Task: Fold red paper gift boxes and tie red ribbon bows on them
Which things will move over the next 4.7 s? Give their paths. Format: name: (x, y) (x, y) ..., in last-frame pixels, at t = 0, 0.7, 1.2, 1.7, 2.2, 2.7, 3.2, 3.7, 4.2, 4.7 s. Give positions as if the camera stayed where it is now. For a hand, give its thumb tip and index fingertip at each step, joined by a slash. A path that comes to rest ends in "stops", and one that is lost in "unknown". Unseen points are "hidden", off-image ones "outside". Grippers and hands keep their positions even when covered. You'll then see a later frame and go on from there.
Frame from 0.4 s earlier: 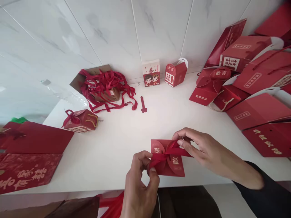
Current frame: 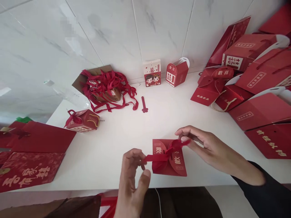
red gift box with gold lettering and ribbon bow: (169, 157) (100, 147) (87, 142) (75, 138) stops
small plain red gift box with rounded flaps: (205, 93) (205, 93) (205, 93) (200, 91) (162, 123) (158, 140) (158, 140) (158, 140) (167, 144) (166, 143)
long red ribbon: hidden hidden hidden hidden (125, 106) (119, 118) (228, 146) (250, 137) (217, 164) (217, 167)
left hand: (146, 166)/(142, 154) (104, 150)/(77, 150) unknown

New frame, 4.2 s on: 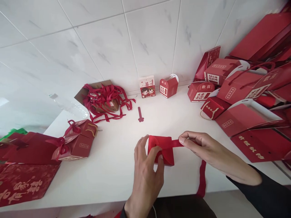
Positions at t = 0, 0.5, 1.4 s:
left hand: (156, 155)/(162, 150) (152, 150)/(161, 147) (161, 150)/(161, 143)
right hand: (178, 139)/(180, 149) (175, 142)/(181, 151) (176, 143)/(186, 153)

